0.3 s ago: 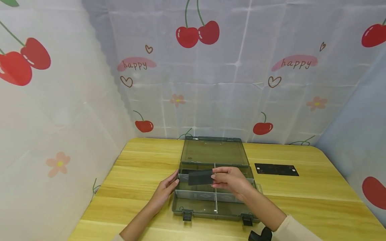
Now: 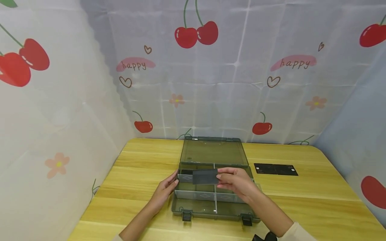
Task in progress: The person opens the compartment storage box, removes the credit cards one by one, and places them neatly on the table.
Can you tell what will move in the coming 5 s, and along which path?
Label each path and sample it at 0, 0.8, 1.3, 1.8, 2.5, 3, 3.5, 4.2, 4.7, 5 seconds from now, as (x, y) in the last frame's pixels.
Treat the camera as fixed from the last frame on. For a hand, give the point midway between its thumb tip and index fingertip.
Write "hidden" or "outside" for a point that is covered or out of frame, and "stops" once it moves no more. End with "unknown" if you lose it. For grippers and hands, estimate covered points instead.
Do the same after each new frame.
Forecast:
black credit card: (206, 177) (221, 177) (230, 174) (239, 172) (252, 172) (260, 168) (268, 169) (272, 175) (273, 179) (273, 181)
right hand: (219, 174) (235, 175) (243, 173) (253, 171) (265, 171) (273, 169) (281, 169) (285, 174) (283, 177) (284, 179)

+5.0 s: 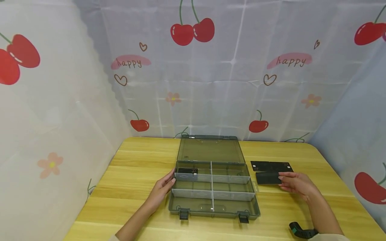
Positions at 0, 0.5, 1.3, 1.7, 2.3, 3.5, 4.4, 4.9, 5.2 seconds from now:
right hand: (280, 176) (279, 176) (281, 175) (282, 175) (284, 173) (274, 177) (273, 186) (272, 185) (274, 177)

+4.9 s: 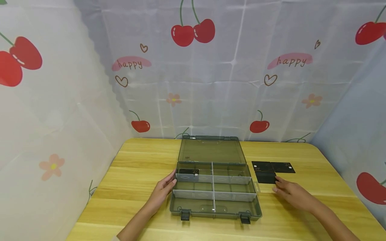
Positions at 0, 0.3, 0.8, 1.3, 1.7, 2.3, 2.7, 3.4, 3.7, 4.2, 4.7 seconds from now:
right hand: (274, 186) (275, 178) (268, 160) (247, 158) (232, 160) (217, 161) (208, 160) (201, 163) stops

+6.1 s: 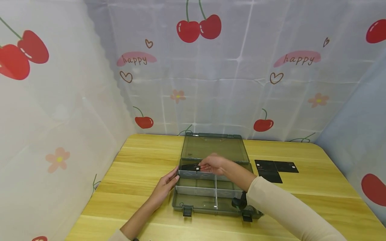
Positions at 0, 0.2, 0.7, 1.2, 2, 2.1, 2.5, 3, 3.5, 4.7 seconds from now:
black credit card: (190, 168) (190, 168) (189, 166) (188, 166) (189, 165) (189, 164) (191, 163) (191, 162) (193, 162) (198, 163)
right hand: (201, 166) (202, 165) (199, 161) (195, 161) (197, 160) (197, 160) (199, 158) (201, 158) (203, 158) (210, 159)

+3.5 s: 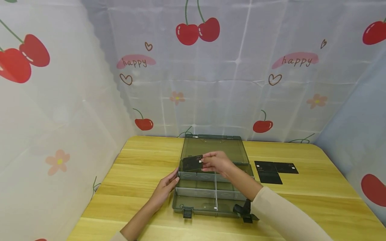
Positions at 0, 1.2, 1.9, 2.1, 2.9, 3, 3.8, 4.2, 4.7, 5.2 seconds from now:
black credit card: (193, 163) (198, 164) (201, 168) (203, 169) (218, 166) (222, 164) (247, 153) (261, 149) (272, 149) (280, 150)
right hand: (203, 159) (210, 161) (213, 164) (216, 165) (231, 163) (235, 161) (260, 150) (274, 148) (285, 148) (295, 150)

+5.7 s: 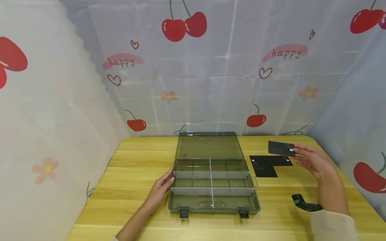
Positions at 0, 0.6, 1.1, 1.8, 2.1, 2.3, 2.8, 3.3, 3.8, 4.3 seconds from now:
black credit card: (282, 149) (291, 155) (292, 163) (292, 168) (292, 169) (291, 171) (289, 170) stops
right hand: (297, 148) (306, 154) (305, 160) (303, 165) (302, 166) stops

